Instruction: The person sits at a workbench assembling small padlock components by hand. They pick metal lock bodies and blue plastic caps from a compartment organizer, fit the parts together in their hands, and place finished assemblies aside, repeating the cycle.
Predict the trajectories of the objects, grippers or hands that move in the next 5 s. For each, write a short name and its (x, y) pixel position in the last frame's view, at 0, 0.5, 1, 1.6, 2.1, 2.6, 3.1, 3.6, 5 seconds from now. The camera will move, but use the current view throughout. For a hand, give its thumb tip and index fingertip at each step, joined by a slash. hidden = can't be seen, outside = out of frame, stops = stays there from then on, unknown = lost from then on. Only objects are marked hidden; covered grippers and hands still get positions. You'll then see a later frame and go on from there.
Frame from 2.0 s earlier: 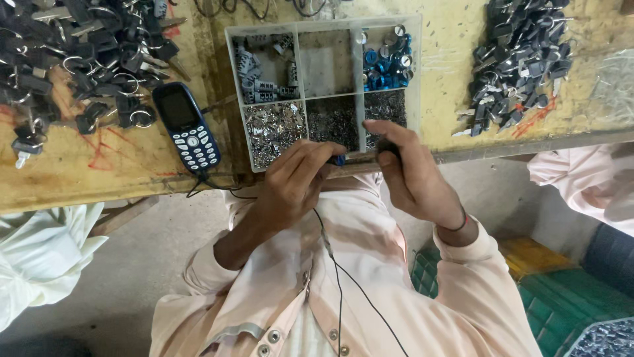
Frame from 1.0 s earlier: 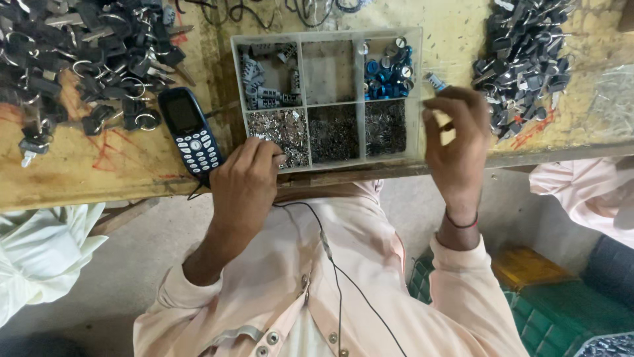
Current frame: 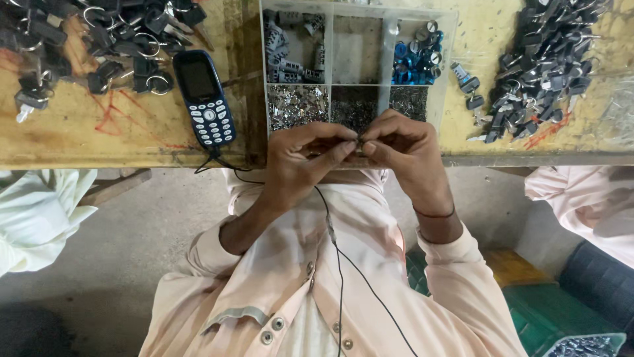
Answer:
tiny metal shutter plate: (357, 144) (361, 157) (359, 164) (353, 151) (354, 151) (369, 154) (363, 158) (346, 161) hidden
left hand: (346, 146)/(350, 133) (352, 158)/(357, 145) (353, 168)/(353, 157) (349, 154)/(348, 146) (350, 153)/(349, 147) (360, 154)/(365, 150) (356, 160)/(356, 153) (339, 163)/(344, 159) (353, 156)/(343, 149)
right hand: (366, 144)/(366, 139) (369, 160)/(368, 154) (366, 161)/(375, 130) (414, 115)/(420, 109) (416, 112)/(418, 110) (373, 162)/(379, 156) (366, 162)/(374, 153) (311, 57)/(313, 42) (366, 152)/(361, 137)

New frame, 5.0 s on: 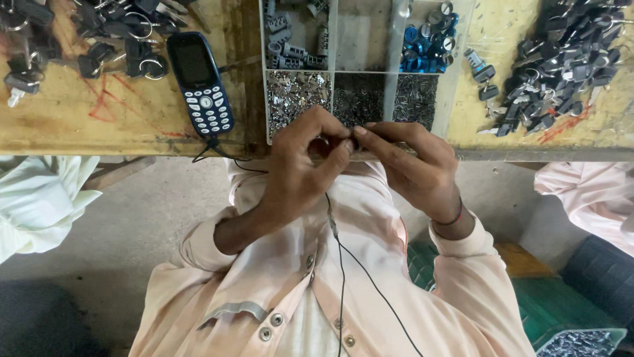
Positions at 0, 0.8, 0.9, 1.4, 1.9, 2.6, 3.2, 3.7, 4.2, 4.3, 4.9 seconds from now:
pair of black-headed keys on a ring: (486, 83) (486, 83) (486, 83) (486, 83) (479, 110) (383, 145) (403, 110) hidden hidden hidden hidden
lock cylinder with blue cap: (474, 60) (474, 60) (474, 60) (474, 60) (470, 93) (378, 128) (376, 142) hidden hidden hidden hidden
grey lock cylinder body: (353, 142) (366, 139) (367, 141) (369, 166) (366, 150) (354, 153) (407, 149) hidden hidden hidden hidden
blue lock cap: hidden (386, 134) (377, 138) (374, 167) (376, 150) (362, 153) (411, 130) hidden hidden hidden hidden
left hand: (355, 148)/(345, 139) (357, 159)/(359, 146) (360, 158)/(360, 150) (362, 171)/(367, 152) (358, 156)/(375, 137) (352, 160)/(361, 137) (340, 165)/(337, 161) (304, 115)/(290, 118) (318, 129)/(320, 118) (324, 126)/(329, 114) (353, 135)/(361, 121)
right hand: (369, 143)/(364, 128) (396, 129)/(396, 122) (384, 140)/(391, 134) (380, 154)/(389, 132) (462, 112)/(484, 99) (383, 154)/(403, 144) (406, 150)/(410, 93) (354, 123)/(358, 108) (352, 117)/(359, 107) (354, 115)/(361, 106) (369, 136)/(370, 131)

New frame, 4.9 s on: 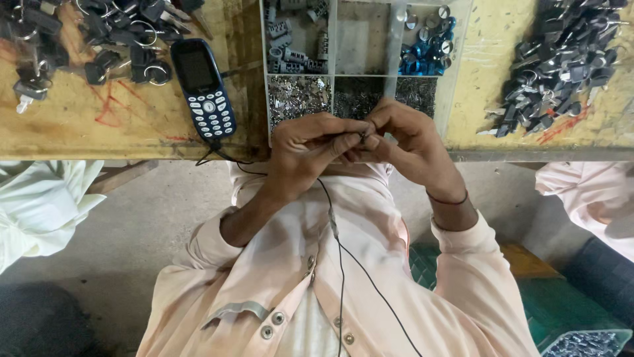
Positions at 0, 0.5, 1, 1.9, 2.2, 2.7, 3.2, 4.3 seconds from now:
tiny metal shutter plate: (363, 135) (363, 130) (363, 144) (360, 144) (373, 151) (366, 168) (353, 176) (342, 145)
left hand: (353, 138)/(360, 125) (352, 133)/(359, 119) (358, 150)/(363, 139) (356, 147)/(356, 140) (367, 152)/(369, 147) (360, 168)/(364, 165) (351, 179)/(353, 173) (337, 147)/(336, 145)
right hand: (369, 139)/(370, 134) (376, 130)/(376, 128) (370, 150)/(370, 142) (420, 111)/(424, 105) (374, 169)/(383, 161) (372, 178)/(373, 170) (354, 180)/(360, 169) (365, 140)/(354, 126)

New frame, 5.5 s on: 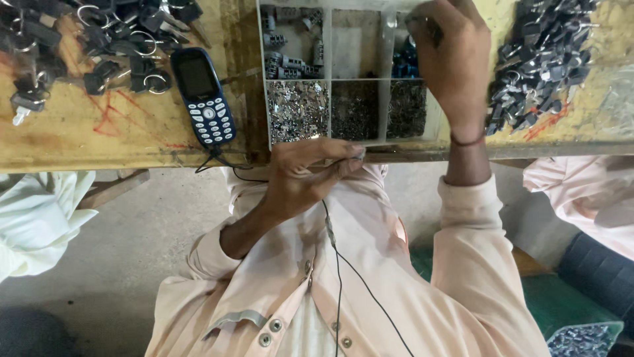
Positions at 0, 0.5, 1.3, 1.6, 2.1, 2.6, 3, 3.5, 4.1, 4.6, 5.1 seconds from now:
grey lock cylinder body: (357, 155) (356, 146) (335, 135) (336, 140) (349, 144) (385, 116) (416, 91) (460, 56) stops
blue lock cap: hidden (361, 144) (346, 135) (347, 139) (362, 146) (367, 152) (408, 116) (464, 67) stops
pair of black-headed keys on a ring: hidden hidden (511, 43) (460, 65) (410, 143) (378, 153) (418, 123) (465, 87) stops
tiny metal shutter plate: hidden hidden hidden hidden hidden hidden hidden hidden (346, 131) (368, 139) (361, 146)
left hand: (354, 163)/(356, 153) (352, 164)/(349, 155) (344, 140)/(349, 123) (348, 145)/(348, 128) (353, 152)/(362, 132) (356, 160)/(364, 142) (319, 131)/(316, 120) (299, 125)/(293, 123) (340, 133)/(340, 124) (358, 143)/(363, 131) (354, 148)/(354, 137)
right hand: (417, 28)/(417, 22) (372, 144)/(375, 139) (514, 37)/(528, 26) (461, 70)/(480, 53) (413, 126)/(414, 121) (373, 156)/(368, 122) (475, 100)/(501, 66) (347, 114)/(354, 104) (375, 117)/(377, 113) (373, 141)/(371, 140) (371, 141)/(396, 121)

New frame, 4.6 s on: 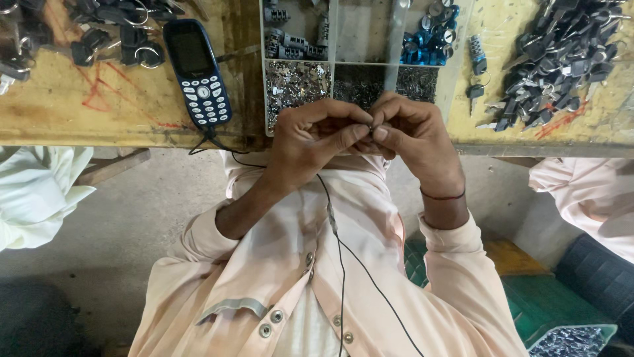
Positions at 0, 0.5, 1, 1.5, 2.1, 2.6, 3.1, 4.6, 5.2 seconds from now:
grey lock cylinder body: hidden hidden hidden hidden hidden hidden hidden (349, 136) (362, 134)
tiny metal shutter plate: (371, 129) (362, 135) (363, 130) (366, 135) (371, 128) (363, 134) (343, 138) hidden hidden
left hand: (359, 132)/(365, 120) (354, 138)/(355, 126) (357, 135)/(360, 126) (361, 135)/(361, 130) (365, 129)/(369, 123) (355, 134)/(357, 124) (335, 139)/(340, 135) (348, 144)/(349, 131) (355, 153)/(355, 140)
right hand: (375, 131)/(374, 130) (373, 131)/(401, 111) (412, 109)/(419, 101) (431, 103)/(430, 96) (381, 133)/(394, 122) (368, 136)/(380, 128) (340, 77)/(338, 59) (420, 58)/(416, 52) (380, 137)/(376, 126)

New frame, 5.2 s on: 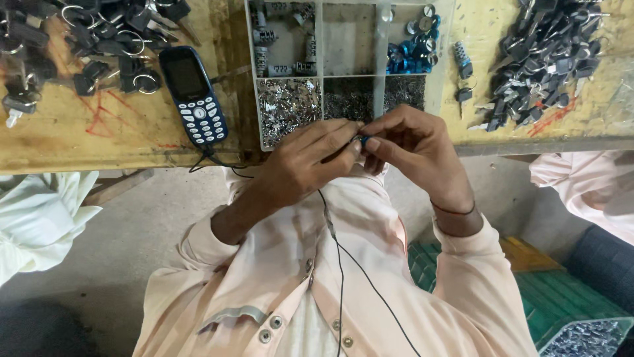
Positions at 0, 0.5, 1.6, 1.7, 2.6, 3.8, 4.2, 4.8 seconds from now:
grey lock cylinder body: (460, 50) (460, 50) (349, 131) (336, 122) hidden hidden hidden hidden
blue lock cap: (464, 60) (464, 60) (356, 135) (345, 125) hidden hidden hidden hidden
pair of black-headed keys on a ring: (465, 83) (465, 83) (365, 149) (350, 137) hidden hidden hidden hidden
grey lock cylinder body: (355, 144) (344, 173) (343, 157) hidden hidden hidden hidden hidden
blue lock cap: (366, 142) (352, 174) (351, 158) (337, 149) hidden hidden hidden hidden
tiny metal shutter plate: hidden hidden hidden hidden hidden (359, 125) (357, 132) (345, 135)
left hand: (349, 163)/(348, 150) (350, 178)/(360, 158) (346, 162)/(346, 147) (343, 153)/(340, 135) (292, 123)/(285, 115) (348, 128)/(352, 115) (345, 136)/(353, 125) (339, 139)/(339, 133)
right hand: (373, 146)/(368, 135) (355, 174)/(360, 141) (368, 159)/(373, 143) (350, 178)/(368, 143) (346, 122)/(353, 107) (369, 126)/(364, 128) (364, 132)/(355, 134) (376, 123)/(381, 114)

